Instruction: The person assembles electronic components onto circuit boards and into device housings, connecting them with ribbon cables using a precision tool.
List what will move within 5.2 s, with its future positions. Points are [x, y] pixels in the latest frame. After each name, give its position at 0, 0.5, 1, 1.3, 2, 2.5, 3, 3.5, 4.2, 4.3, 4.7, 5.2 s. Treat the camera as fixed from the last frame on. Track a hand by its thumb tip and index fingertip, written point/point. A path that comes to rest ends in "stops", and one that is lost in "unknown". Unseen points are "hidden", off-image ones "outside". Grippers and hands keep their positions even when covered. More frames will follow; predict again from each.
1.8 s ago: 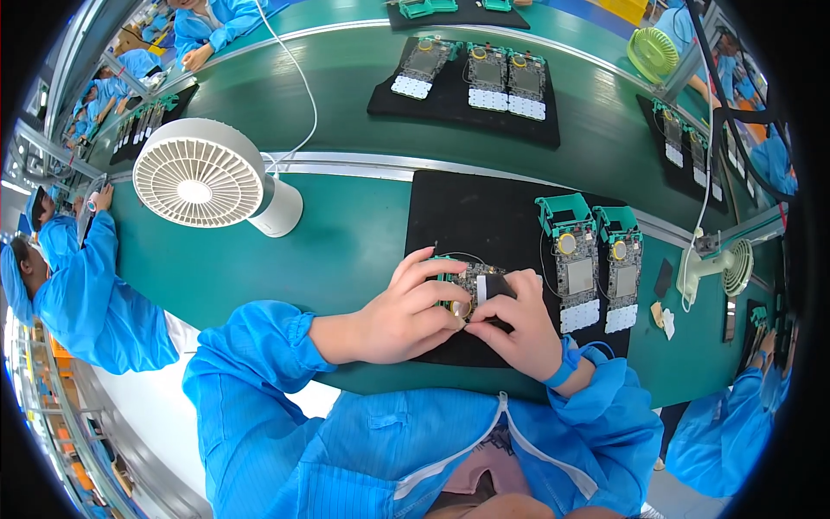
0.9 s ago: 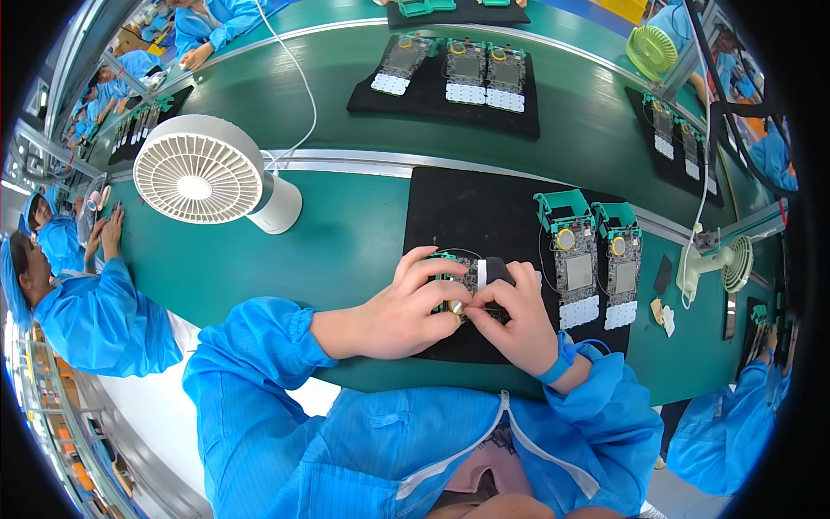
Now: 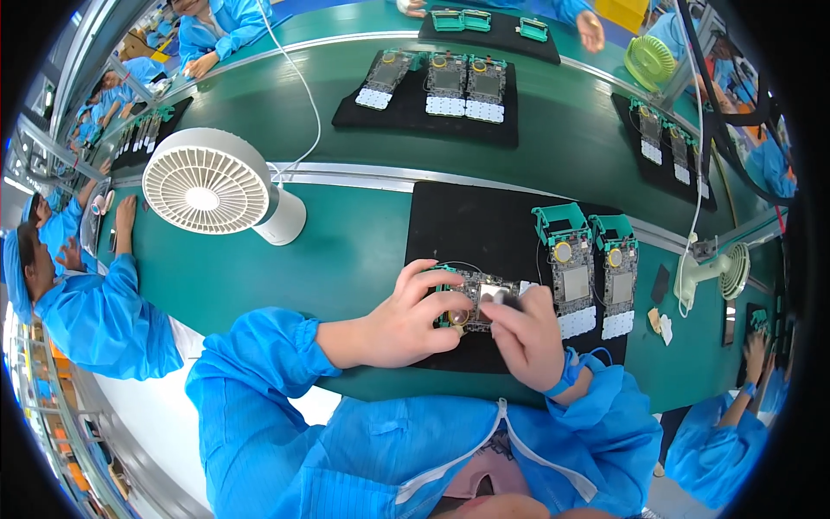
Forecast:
circuit board with green housing: [479, 297] [479, 296] [495, 289] [496, 291] [499, 303] [501, 299] [504, 311] [509, 305] [510, 298] [511, 300] [515, 296] [515, 302]
small black pry tool with white tip: [507, 300] [487, 334] [497, 330] [499, 335] [498, 343] [508, 325] [535, 302] [528, 302] [529, 294] [538, 295] [530, 327] [528, 337]
left hand: [450, 336]/[446, 337] [452, 335]/[449, 336] [468, 336]/[470, 331] [469, 344]/[475, 337] [474, 353]/[472, 343] [478, 336]/[486, 317] [484, 339]/[496, 290] [488, 336]/[499, 322] [491, 336]/[503, 329] stops
right hand: [489, 332]/[481, 312] [482, 340]/[474, 320] [495, 339]/[490, 321] [500, 340]/[490, 328] [500, 346]/[486, 328] [504, 349]/[491, 337] [509, 357]/[524, 316] [517, 336]/[523, 322] [519, 327]/[527, 319] [523, 330]/[528, 319] [527, 333]/[531, 314] [523, 341]/[530, 327]

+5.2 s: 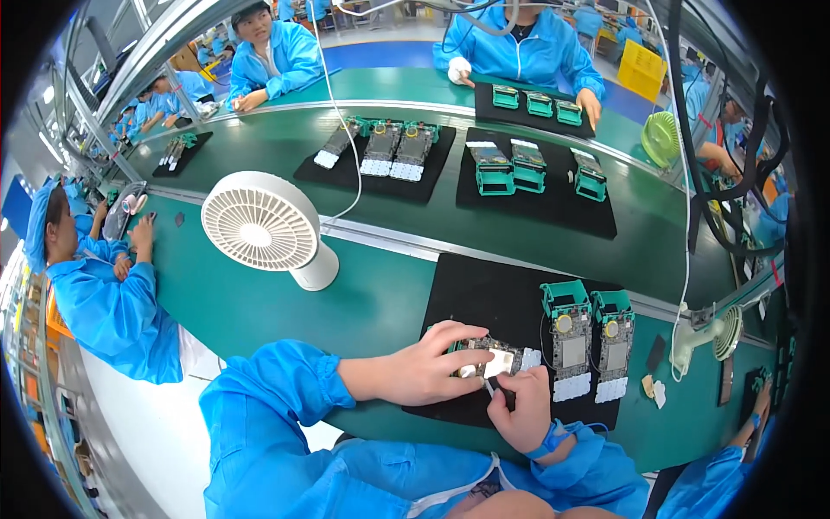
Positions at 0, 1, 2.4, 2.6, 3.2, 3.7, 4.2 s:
circuit board with green housing: [490, 358] [497, 344] [495, 338] [496, 338] [498, 348] stops
small black pry tool with white tip: [501, 392] [542, 363] [503, 356] [503, 357] [543, 335] [502, 370] [499, 378]
left hand: [464, 391]/[478, 382] [468, 330]/[522, 309] [489, 362]/[499, 351] [491, 363]/[500, 351] [489, 362]/[497, 353] [489, 362]/[497, 352] [488, 370]/[500, 350]
right hand: [497, 396]/[502, 383] [540, 363]/[537, 347] [496, 359]/[504, 343] [495, 360]/[503, 345] [531, 350]/[536, 333] [512, 391]/[503, 378] [499, 401]/[496, 385]

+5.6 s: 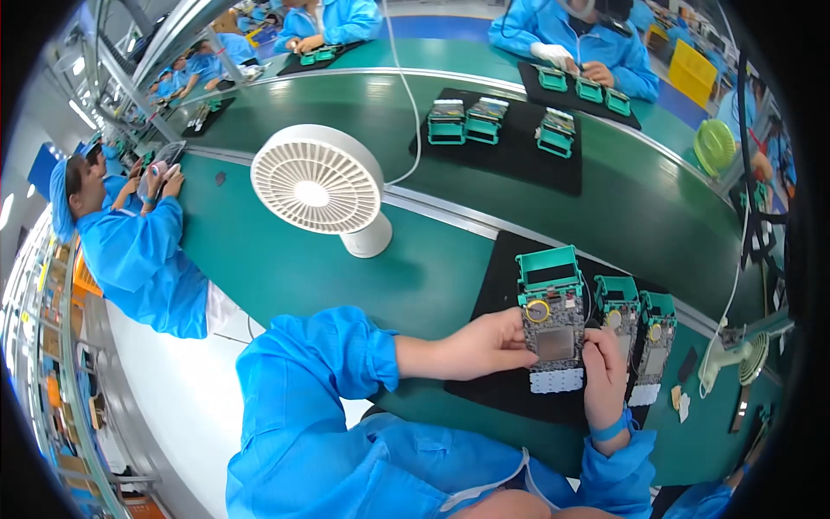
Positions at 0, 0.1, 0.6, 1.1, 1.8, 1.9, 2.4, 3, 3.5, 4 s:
circuit board with green housing: [552, 324] [548, 319] [536, 344] [533, 369] [524, 366] [525, 362] [528, 369] [527, 371] [529, 371] [540, 364]
small black pry tool with white tip: hidden hidden [579, 345] [565, 352] [554, 367] [555, 363] [557, 354] [557, 352] [566, 363] [532, 375]
left hand: [529, 362]/[550, 328] [530, 358]/[548, 323] [509, 390]/[508, 374] [517, 366]/[529, 354] [516, 373]/[529, 363] [517, 369]/[531, 355] [517, 365]/[531, 356] stops
right hand: [589, 347]/[580, 341] [586, 344]/[575, 338] [565, 370]/[568, 361] [549, 374]/[549, 356] [541, 382]/[543, 372] [539, 380]/[541, 370] [537, 371]/[544, 362] [537, 368]/[545, 362] [537, 376]/[544, 361] [525, 381]/[529, 370]

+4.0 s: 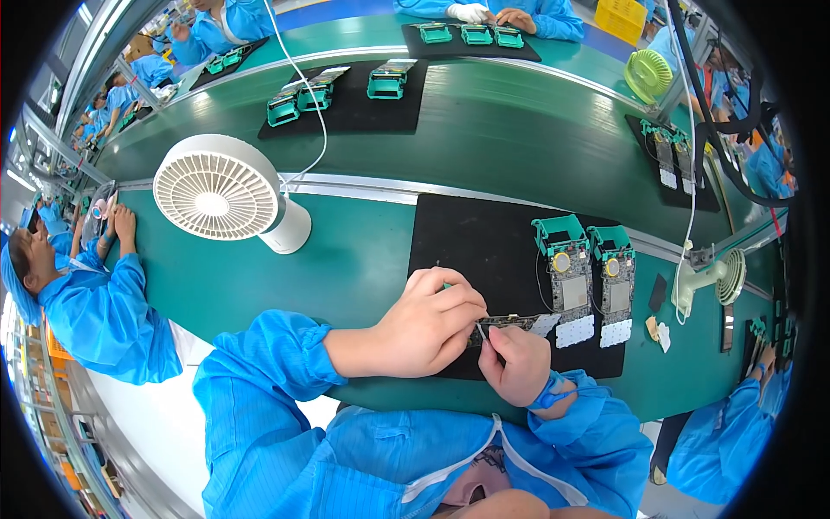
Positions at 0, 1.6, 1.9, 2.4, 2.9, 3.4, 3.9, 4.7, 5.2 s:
circuit board with green housing: [490, 326] [494, 328] [495, 329] [496, 335] [489, 304] [490, 295] [467, 264] [466, 252] [449, 249]
small black pry tool with white tip: [486, 337] [492, 339] [490, 342] [545, 318] [540, 299] hidden hidden hidden hidden
left hand: [464, 327]/[482, 317] [468, 336]/[486, 322] [467, 336]/[483, 323] [467, 334]/[481, 323] [468, 293]/[459, 221] [471, 297]/[481, 295] [454, 257]/[458, 262] [453, 243]/[457, 247] [437, 230]/[440, 232]
right hand: [480, 345]/[481, 333] [490, 344]/[488, 335] [490, 346]/[488, 335] [517, 337]/[514, 317] [525, 325]/[526, 320] [514, 317]/[511, 304] [630, 262]/[645, 246] [640, 255]/[640, 244] [635, 260]/[636, 246]

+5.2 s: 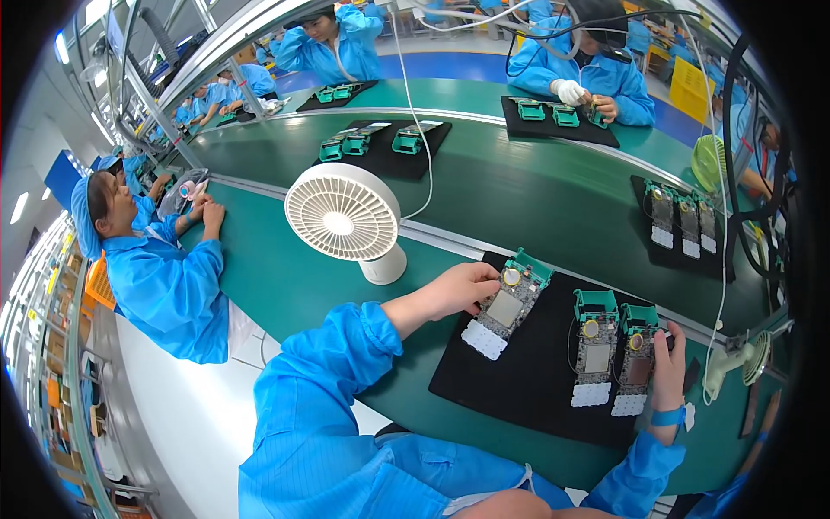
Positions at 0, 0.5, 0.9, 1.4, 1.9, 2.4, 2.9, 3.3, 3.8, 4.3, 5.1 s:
circuit board with green housing: [594, 348] [594, 348] [594, 345] [587, 345] [585, 346] [611, 360] [584, 380] stops
small black pry tool with white tip: hidden hidden [636, 358] [591, 382] [585, 383] [604, 369] [625, 352] [603, 355] stops
left hand: [500, 286]/[502, 289] [524, 317]/[520, 309] [567, 376]/[562, 355] [563, 373]/[556, 361] [561, 371]/[556, 358] [579, 362]/[613, 342] [563, 348]/[603, 336] [568, 358]/[597, 345] [579, 364]/[595, 341] [576, 365]/[594, 343] [573, 360]/[600, 344]
right hand: [662, 335]/[665, 324] [655, 334]/[660, 323] [630, 364]/[645, 339] [581, 391]/[595, 372] [578, 389]/[590, 371] [577, 406]/[600, 406] [600, 367]/[617, 363] [590, 361]/[605, 349] [612, 365]/[616, 342] [605, 362]/[604, 351] [585, 384]/[601, 381]

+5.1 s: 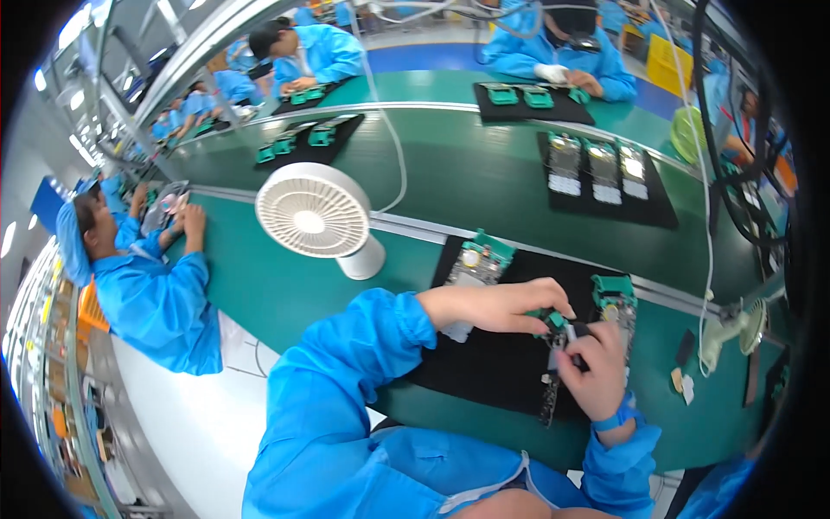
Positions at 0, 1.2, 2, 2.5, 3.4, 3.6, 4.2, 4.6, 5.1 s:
circuit board with green housing: [554, 359] [554, 358] [529, 375] [544, 350] [536, 339] [537, 345] [548, 341] [534, 339] [538, 338]
small black pry tool with white tip: [577, 333] [578, 318] [604, 317] [621, 315] [551, 339] [558, 341] [548, 344] [541, 345] [558, 334]
left hand: [542, 336]/[570, 318] [547, 337]/[564, 312] [490, 373]/[503, 343] [508, 367]/[535, 319] [516, 373]/[527, 364] [512, 377]/[516, 374] [509, 376]/[510, 373] [502, 370]/[507, 369] [516, 372]/[518, 368]
right hand: [558, 360]/[574, 355] [567, 336]/[575, 338] [598, 335]/[635, 289] [588, 343]/[604, 321] [531, 373]/[539, 367] [541, 370]/[545, 364] [537, 369]/[538, 358] [522, 377]/[531, 369] [533, 367]/[541, 363]

